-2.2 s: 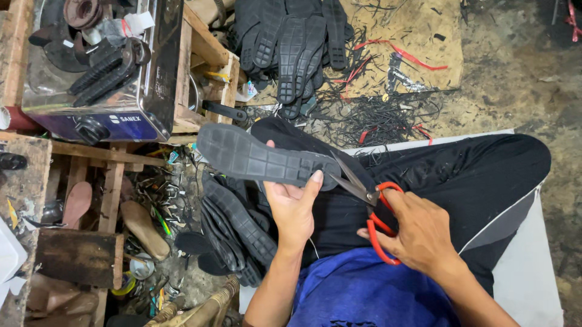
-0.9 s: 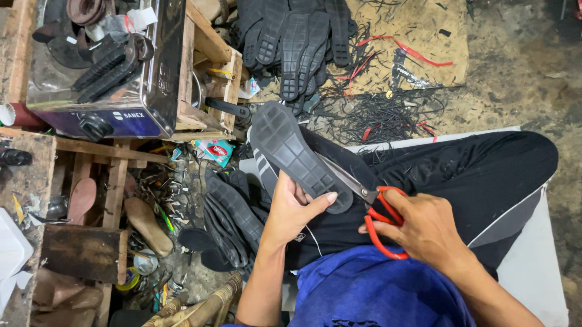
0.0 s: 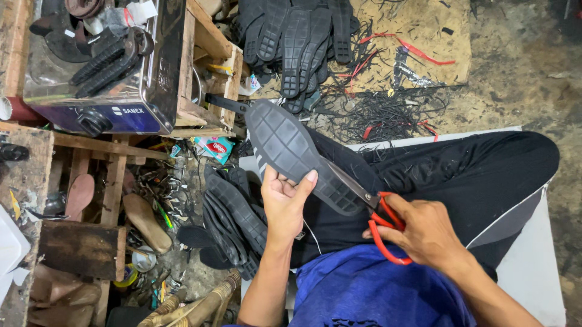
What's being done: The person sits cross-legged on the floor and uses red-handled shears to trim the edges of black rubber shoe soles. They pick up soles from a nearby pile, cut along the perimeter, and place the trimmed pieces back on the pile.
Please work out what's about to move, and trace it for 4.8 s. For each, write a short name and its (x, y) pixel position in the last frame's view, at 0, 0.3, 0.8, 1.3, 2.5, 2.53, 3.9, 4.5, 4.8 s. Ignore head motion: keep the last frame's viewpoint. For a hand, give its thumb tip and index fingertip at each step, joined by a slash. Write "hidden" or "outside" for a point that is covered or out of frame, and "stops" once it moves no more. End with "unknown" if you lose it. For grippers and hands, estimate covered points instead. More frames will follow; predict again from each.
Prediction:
red-handled shears: (373, 202) (385, 194) (405, 181) (480, 115) (453, 126) (452, 126) (434, 140) (444, 143) (409, 147)
black rubber shoe sole: (302, 159) (299, 157) (298, 165) (269, 155) (257, 165) (251, 173) (212, 218) stops
left hand: (313, 175)/(297, 152) (308, 174)/(288, 151) (278, 164)/(279, 149) (268, 140)/(288, 112) (241, 166)/(238, 153) (236, 175)/(233, 162) (335, 179)/(314, 158) (332, 210)/(307, 184) (293, 143)/(262, 126)
right hand: (369, 231)/(387, 211) (381, 225)/(399, 197) (397, 202)/(396, 195) (472, 108)/(461, 123) (439, 128)/(442, 132) (438, 128)/(442, 132) (420, 139)/(435, 126) (426, 142)/(433, 136) (396, 152)/(412, 137)

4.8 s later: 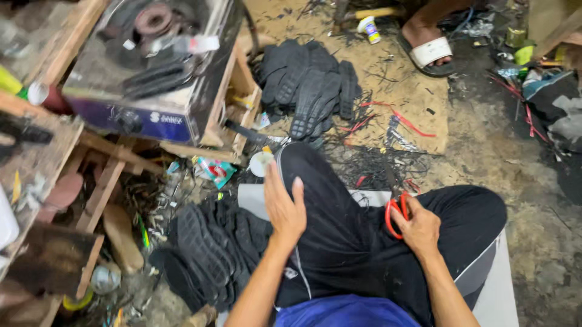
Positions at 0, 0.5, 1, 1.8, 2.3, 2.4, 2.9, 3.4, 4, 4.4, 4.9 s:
red-handled shears: (397, 198) (387, 194) (395, 191) (380, 241) (381, 224) (381, 226) (381, 238) (379, 234) (372, 232) (376, 234) (372, 222)
black rubber shoe sole: (311, 96) (308, 85) (334, 116) (319, 182) (341, 203) (339, 203) (343, 192) (320, 190) (317, 195) (317, 195) (322, 203)
left hand: (299, 177)/(273, 157) (329, 106)/(309, 66) (342, 102)/(348, 101) (333, 186)/(328, 165) (350, 211)/(349, 191) (350, 211)/(348, 190) (348, 200)/(336, 164) (319, 181)/(302, 150) (320, 188)/(307, 161) (316, 187)/(303, 159) (331, 202)/(319, 174)
right hand: (386, 201)/(400, 190) (381, 202)/(392, 192) (387, 193)/(394, 186) (377, 263)/(381, 244) (373, 245)/(390, 219) (373, 247)/(389, 224) (366, 263)/(379, 252) (367, 260)/(391, 232) (357, 257)/(384, 237) (364, 257)/(382, 229) (360, 253)/(385, 225)

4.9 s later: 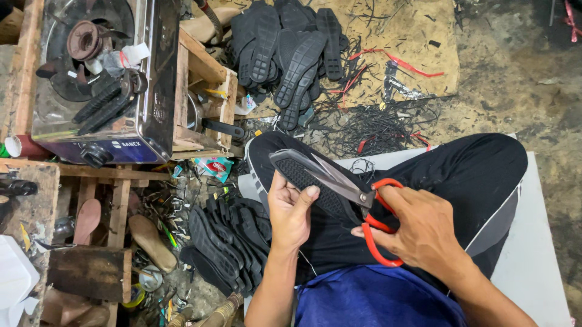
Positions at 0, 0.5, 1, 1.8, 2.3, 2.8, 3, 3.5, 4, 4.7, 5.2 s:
red-handled shears: (366, 200) (365, 205) (367, 202) (378, 208) (380, 210) (406, 180) (402, 179) (358, 197) (352, 199) (351, 207) (359, 213)
black rubber shoe sole: (314, 186) (309, 185) (318, 194) (304, 199) (309, 206) (299, 187) (244, 77) (280, 168) (280, 171) stops
left hand: (317, 187)/(302, 159) (299, 181)/(287, 161) (311, 190)/(303, 169) (300, 200)/(299, 178) (303, 208)/(307, 184) (290, 179)/(280, 164) (228, 163)/(204, 146) (302, 180)/(296, 163) (304, 184)/(294, 166) (304, 185)/(299, 167) (300, 185)/(287, 166)
right hand: (357, 234)/(380, 201) (359, 239)/(380, 205) (357, 233)/(380, 202) (373, 247)/(391, 207) (377, 248)/(394, 208) (397, 207)/(413, 201) (395, 205)/(399, 209) (348, 231)/(369, 196) (341, 235)/(363, 192) (348, 251)/(362, 219) (358, 243)/(363, 227)

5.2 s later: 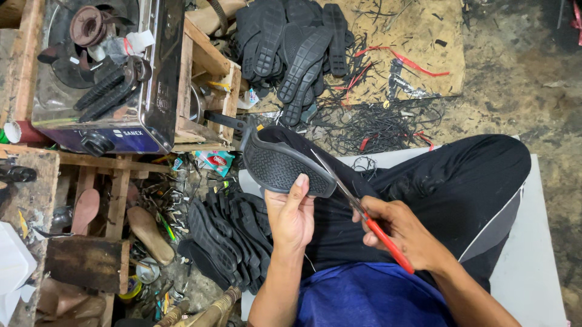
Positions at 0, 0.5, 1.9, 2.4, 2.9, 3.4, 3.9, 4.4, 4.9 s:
red-handled shears: (360, 210) (372, 207) (365, 212) (367, 218) (368, 217) (358, 211) (356, 208) (366, 219) (368, 224)
black rubber shoe sole: (277, 165) (283, 161) (291, 159) (293, 163) (298, 183) (314, 198) (311, 197) stops
left hand: (301, 180)/(289, 161) (299, 178)/(293, 157) (307, 189)/(295, 158) (309, 196)/(291, 150) (296, 184)/(276, 150) (316, 194)/(293, 156) (317, 197)/(300, 156) (310, 193)/(290, 163) (309, 197)/(290, 164)
right hand: (358, 240)/(363, 224) (366, 240)/(377, 220) (359, 246)/(372, 215) (364, 248)/(384, 235) (366, 241)/(382, 231) (359, 235)/(365, 207) (356, 232)/(369, 214) (369, 250)/(375, 225) (365, 249)/(373, 221)

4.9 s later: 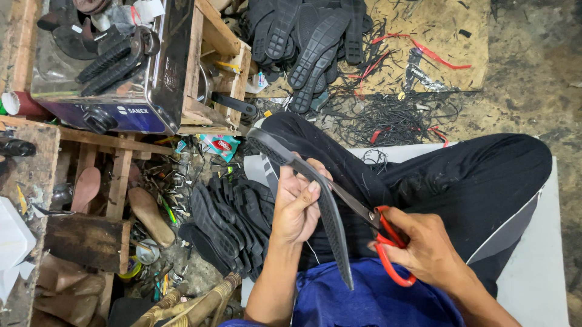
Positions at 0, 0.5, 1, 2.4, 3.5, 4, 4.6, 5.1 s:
red-handled shears: (376, 220) (374, 207) (381, 212) (371, 195) (367, 204) (387, 206) (404, 204) (376, 216)
black rubber shoe sole: (318, 189) (322, 191) (317, 188) (336, 190) (311, 186) (301, 185) (332, 152) (285, 143)
left hand: (318, 189)/(300, 153) (326, 192)/(312, 158) (316, 194)/(304, 161) (325, 183)/(318, 165) (303, 186)/(305, 165) (291, 184)/(287, 127) (337, 175)/(336, 150) (312, 164)/(304, 143)
right hand: (371, 245)/(381, 217) (371, 236)/(384, 211) (379, 240)/(394, 226) (357, 238)/(384, 196) (357, 247)/(382, 203) (385, 239)/(403, 205) (392, 225)/(399, 220) (366, 250)/(376, 211)

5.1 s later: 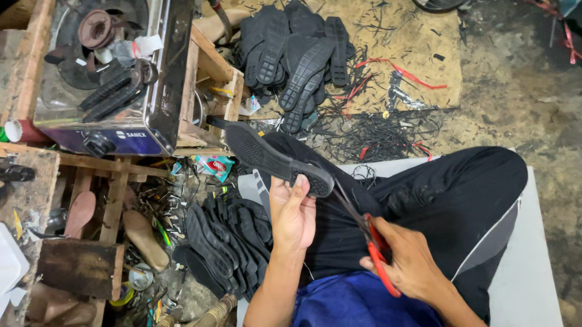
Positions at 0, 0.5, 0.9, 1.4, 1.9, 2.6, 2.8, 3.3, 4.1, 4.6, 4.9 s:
red-handled shears: (367, 229) (360, 213) (367, 219) (371, 221) (370, 198) (388, 213) (379, 214) (385, 209) (385, 215) stops
black rubber shoe sole: (276, 161) (287, 169) (287, 166) (286, 165) (336, 244) (331, 198) (336, 207) (312, 222) (301, 234) (294, 238) (295, 238)
left hand: (302, 179)/(294, 160) (310, 189)/(301, 165) (302, 189)/(295, 169) (298, 191)/(294, 169) (346, 203)/(339, 197) (322, 183)/(314, 161) (323, 189)/(315, 165) (317, 202)/(321, 182) (313, 217)/(323, 200) (309, 224)/(322, 208) (310, 223)/(322, 206)
right hand: (360, 264)/(367, 224) (347, 251)/(371, 214) (359, 255)/(376, 226) (365, 261)/(379, 225) (370, 221)/(359, 219) (378, 237)/(397, 215) (374, 242)/(393, 213) (389, 237)/(406, 209) (392, 244)/(404, 206) (400, 244)/(408, 208) (400, 245)/(408, 210)

